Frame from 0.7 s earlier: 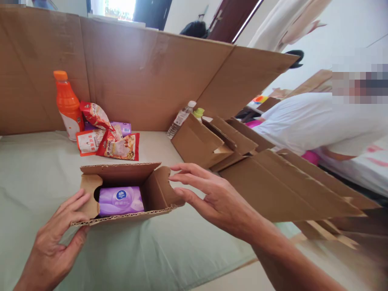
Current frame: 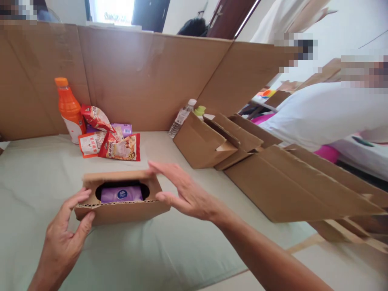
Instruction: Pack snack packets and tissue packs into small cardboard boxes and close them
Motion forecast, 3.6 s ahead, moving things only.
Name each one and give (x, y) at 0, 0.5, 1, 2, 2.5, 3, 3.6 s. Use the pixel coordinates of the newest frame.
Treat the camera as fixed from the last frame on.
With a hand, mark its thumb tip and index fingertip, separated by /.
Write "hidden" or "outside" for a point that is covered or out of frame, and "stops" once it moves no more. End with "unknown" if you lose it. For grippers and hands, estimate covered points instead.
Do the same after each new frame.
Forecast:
small cardboard box: (122, 199) (124, 197) (51, 208) hidden hidden (21, 140) (21, 140)
small cardboard box: (201, 143) (201, 143) (201, 143) (201, 143) (201, 143) (191, 172) (156, 214)
left hand: (89, 211)/(88, 196) (92, 201)/(99, 193) (46, 244)/(49, 218) unknown
right hand: (158, 198)/(147, 163) (159, 209)/(150, 190) (109, 186)/(95, 172) (27, 188)/(23, 181) (183, 133)/(187, 116) (205, 175)/(205, 181) (188, 236)/(185, 262)

